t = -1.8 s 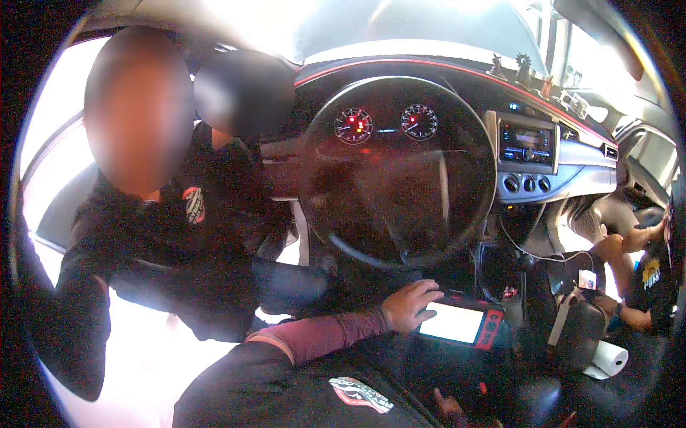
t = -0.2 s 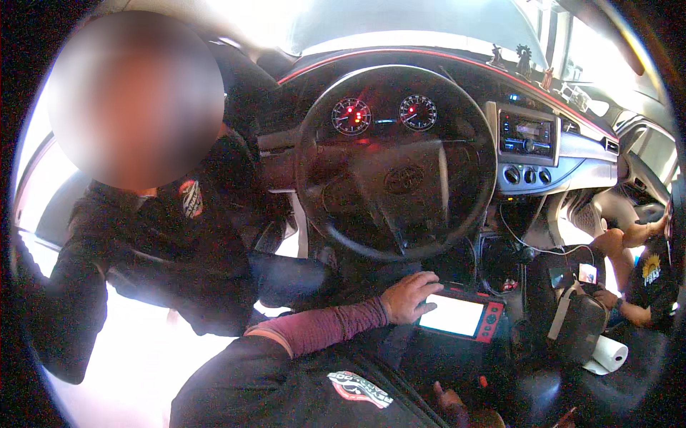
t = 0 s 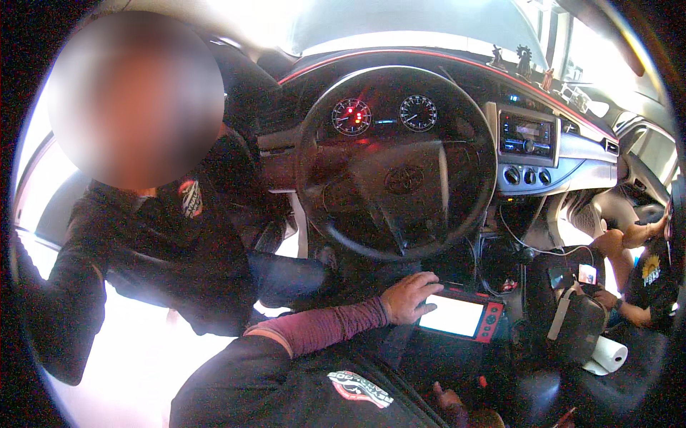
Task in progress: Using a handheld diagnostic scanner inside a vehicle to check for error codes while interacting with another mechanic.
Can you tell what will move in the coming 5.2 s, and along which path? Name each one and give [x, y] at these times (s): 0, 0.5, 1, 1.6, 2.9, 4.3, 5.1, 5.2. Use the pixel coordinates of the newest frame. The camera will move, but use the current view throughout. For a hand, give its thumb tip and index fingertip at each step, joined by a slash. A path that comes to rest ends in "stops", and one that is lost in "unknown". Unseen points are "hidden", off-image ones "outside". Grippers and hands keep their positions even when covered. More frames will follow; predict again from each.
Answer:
right hand: [434, 383]/[440, 399] [433, 381]/[440, 394] [436, 383]/[443, 396] [415, 362]/[422, 374] [413, 350]/[420, 360] [405, 360]/[411, 368] [433, 381]/[438, 396] [434, 381]/[438, 393]

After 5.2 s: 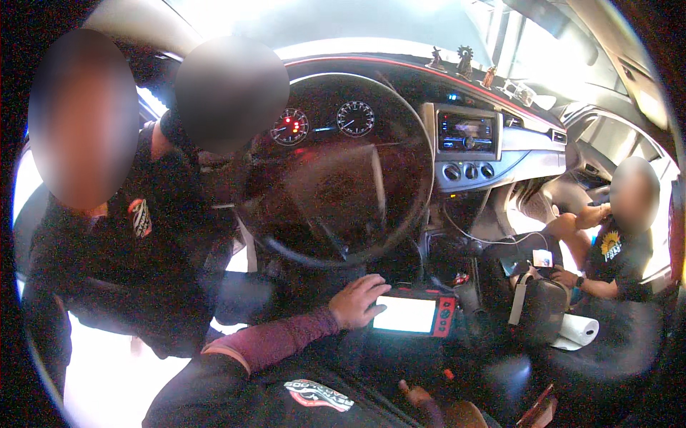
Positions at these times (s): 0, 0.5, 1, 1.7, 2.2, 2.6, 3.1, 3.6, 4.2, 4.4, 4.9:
right hand: [400, 380]/[408, 391] [398, 381]/[408, 395] [402, 384]/[404, 389] [388, 380]/[393, 394] [389, 381]/[395, 390] [390, 380]/[395, 391] [391, 379]/[399, 388] [391, 380]/[394, 390] [387, 370]/[393, 380] [372, 355]/[382, 362] [379, 352]/[391, 361]

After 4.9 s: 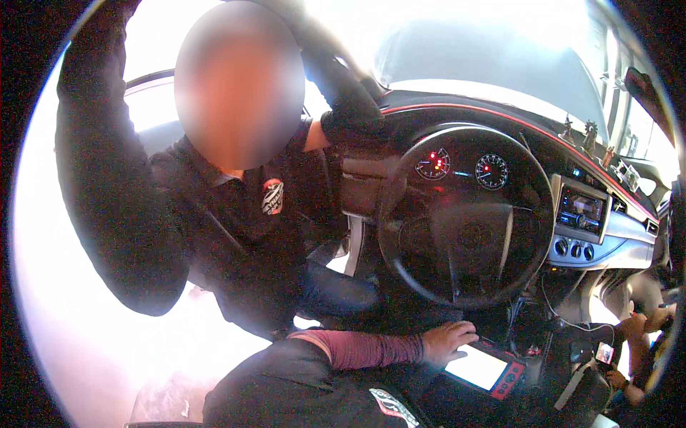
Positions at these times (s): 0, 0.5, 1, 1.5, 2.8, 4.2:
red handheld diagnostic scanner: [482, 368] [481, 364] [483, 367] [484, 367] [483, 368] [472, 336]
left hand: [463, 356]/[475, 336] [459, 351]/[470, 334] [461, 355]/[472, 338] [460, 354]/[473, 337] [487, 344]/[481, 340] [466, 270]/[473, 281]
right hand: [432, 395]/[436, 407] [431, 424]/outside [436, 427]/outside [435, 427]/outside [438, 427]/outside [516, 355]/[503, 352]

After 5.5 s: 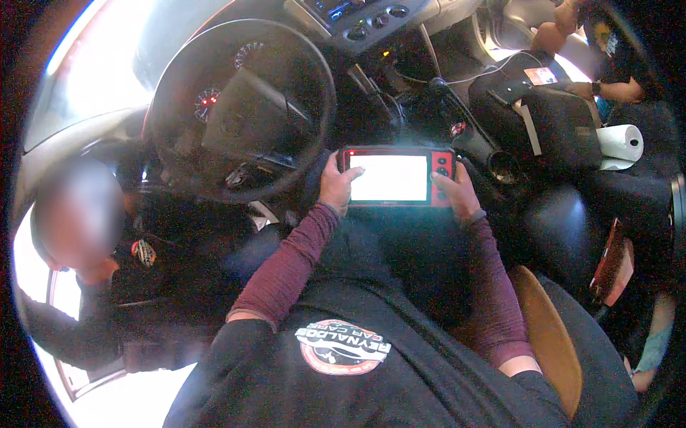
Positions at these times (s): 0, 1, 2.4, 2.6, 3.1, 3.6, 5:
left hand: [360, 168]/[353, 153] [351, 152]/[355, 151] [341, 153]/[347, 146] [342, 153]/[348, 148] [339, 153]/[347, 150] [345, 152]/[349, 146] [338, 151]/[350, 150]
right hand: [433, 173]/[439, 162] [412, 181]/[467, 156] [405, 177]/[451, 150] [406, 179]/[452, 153] [402, 184]/[448, 151] [436, 160]/[462, 140] [423, 205]/[405, 181]

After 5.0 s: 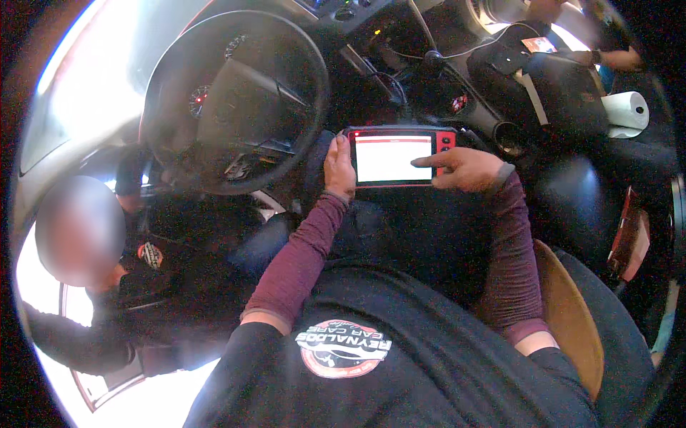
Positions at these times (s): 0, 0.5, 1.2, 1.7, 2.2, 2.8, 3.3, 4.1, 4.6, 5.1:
right hand: [436, 186]/[415, 162] [409, 212]/[393, 169] [416, 182]/[416, 139] [421, 153]/[415, 110] [422, 194]/[411, 165] [419, 198]/[404, 164] [423, 199]/[406, 163] [410, 192]/[404, 138] [443, 140]/[468, 116] [434, 155]/[459, 122]

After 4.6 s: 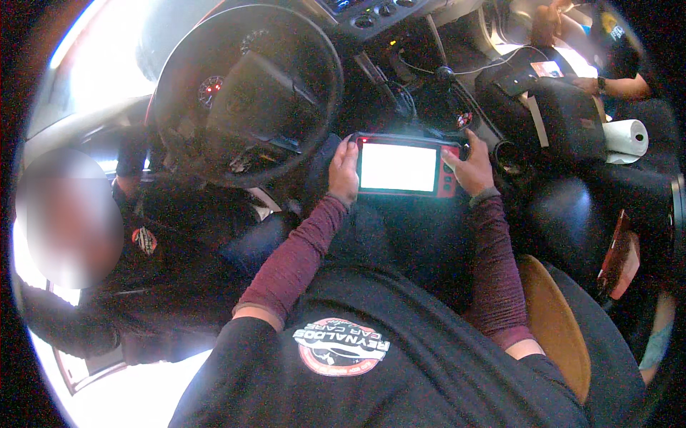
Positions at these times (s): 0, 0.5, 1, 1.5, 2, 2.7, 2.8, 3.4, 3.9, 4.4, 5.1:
right hand: [444, 152]/[469, 131] [434, 167]/[460, 137] [427, 164]/[459, 138] [428, 160]/[461, 138] [424, 160]/[465, 136] [424, 161]/[465, 136] [425, 159]/[464, 136] [429, 156]/[460, 136] [423, 165]/[463, 134] [424, 166]/[462, 132] [431, 154]/[452, 137]

